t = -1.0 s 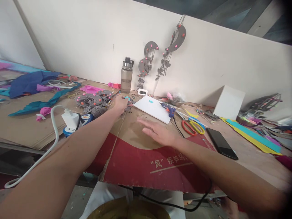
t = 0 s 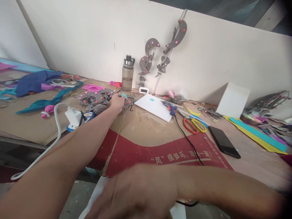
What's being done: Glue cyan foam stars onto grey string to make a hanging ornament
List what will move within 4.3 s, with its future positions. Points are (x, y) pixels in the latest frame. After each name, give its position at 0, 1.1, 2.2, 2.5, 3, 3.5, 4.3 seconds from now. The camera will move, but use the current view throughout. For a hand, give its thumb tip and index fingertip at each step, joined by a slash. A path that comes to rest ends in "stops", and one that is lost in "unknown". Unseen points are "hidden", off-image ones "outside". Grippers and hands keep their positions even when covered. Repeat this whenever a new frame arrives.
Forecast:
cyan foam star: (124, 96) (132, 96) (129, 92) (128, 91) (137, 95) (136, 95) (142, 105)
grey string coil: (128, 103) (128, 103) (128, 103) (125, 99) (134, 100) (137, 112) (148, 118)
white foam board: (154, 107) (154, 107) (151, 103) (149, 109) (163, 115) stops
left hand: (125, 96)/(125, 96) (133, 96)/(132, 98) (131, 92)/(128, 93) (131, 91)/(128, 93) (139, 95)/(137, 96) (137, 96)/(135, 97) (145, 106)/(142, 107)
right hand: outside/(99, 217) (145, 122)/(150, 116) (152, 112)/(155, 112) (155, 120)/(157, 119) (136, 111)/(140, 98) (137, 110)/(137, 110) (153, 105)/(150, 103)

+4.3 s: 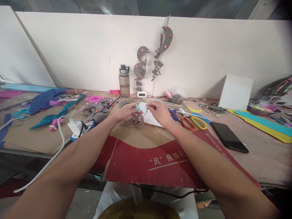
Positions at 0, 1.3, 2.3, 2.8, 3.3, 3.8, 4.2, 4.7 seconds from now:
cyan foam star: (138, 109) (152, 111) (119, 103) (115, 97) (117, 97) (119, 97) (121, 97) (123, 100)
left hand: (141, 109)/(139, 111) (153, 113)/(151, 114) (120, 105)/(120, 106) (117, 98)/(117, 99) unknown
right hand: (149, 108)/(146, 106) (174, 86)/(170, 81) (196, 82)/(198, 75) (196, 83)/(197, 84) (143, 111)/(141, 104) (142, 109)/(142, 115) (176, 89)/(176, 95) (164, 94)/(160, 98)

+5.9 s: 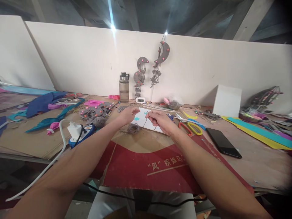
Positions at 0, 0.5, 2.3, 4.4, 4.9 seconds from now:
left hand: (136, 115)/(140, 112) (147, 114)/(143, 120) (102, 93)/(102, 101) (128, 110)/(125, 113) (128, 114)/(126, 117)
right hand: (148, 116)/(147, 118) (149, 117)/(147, 120) (206, 102)/(189, 112) (146, 126)/(146, 126) (125, 159)/(126, 162)

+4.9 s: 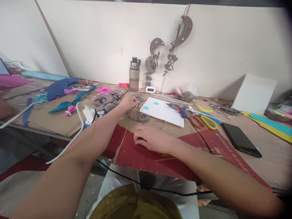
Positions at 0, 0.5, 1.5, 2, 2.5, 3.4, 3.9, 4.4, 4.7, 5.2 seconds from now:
cyan foam star: (146, 108) (146, 108) hidden hidden hidden hidden hidden (142, 104) (145, 97) (158, 105)
left hand: (138, 103)/(135, 105) (138, 100)/(135, 99) (147, 108)/(147, 107) (147, 107)/(146, 108) (147, 110)/(146, 107) (146, 110)/(143, 106) (143, 107)/(141, 106) (140, 102)/(140, 106) (144, 96)/(144, 98) (160, 106)/(157, 106)
right hand: (136, 144)/(136, 146) (149, 144)/(142, 142) (157, 113)/(156, 113) (158, 111)/(156, 112) (159, 109)/(158, 109) (161, 110)/(160, 111) (161, 111)/(159, 112) (160, 111)/(159, 112) (167, 103)/(167, 104) (164, 105)/(162, 106)

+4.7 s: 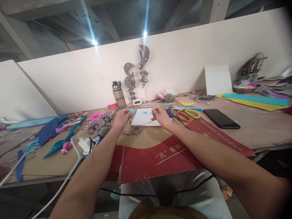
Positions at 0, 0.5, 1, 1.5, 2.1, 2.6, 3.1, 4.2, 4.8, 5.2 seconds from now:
cyan foam star: (132, 111) (145, 114) (146, 116) (145, 115) (141, 117) (138, 112) stops
blue hot glue gun: (169, 112) (169, 112) (169, 112) (169, 112) (169, 112) (165, 110) (164, 103) (153, 108) (152, 110) (152, 111)
left hand: (132, 111)/(132, 113) (146, 115)/(144, 115) (149, 118)/(147, 116) (147, 115)/(146, 117) (142, 114)/(141, 116) stops
right hand: (152, 110)/(152, 111) (149, 113)/(149, 114) (150, 114)/(149, 115) (149, 114)/(149, 115) (147, 117)/(146, 115) (167, 112)/(170, 111) (169, 110)/(171, 105) (154, 115)/(153, 109) stops

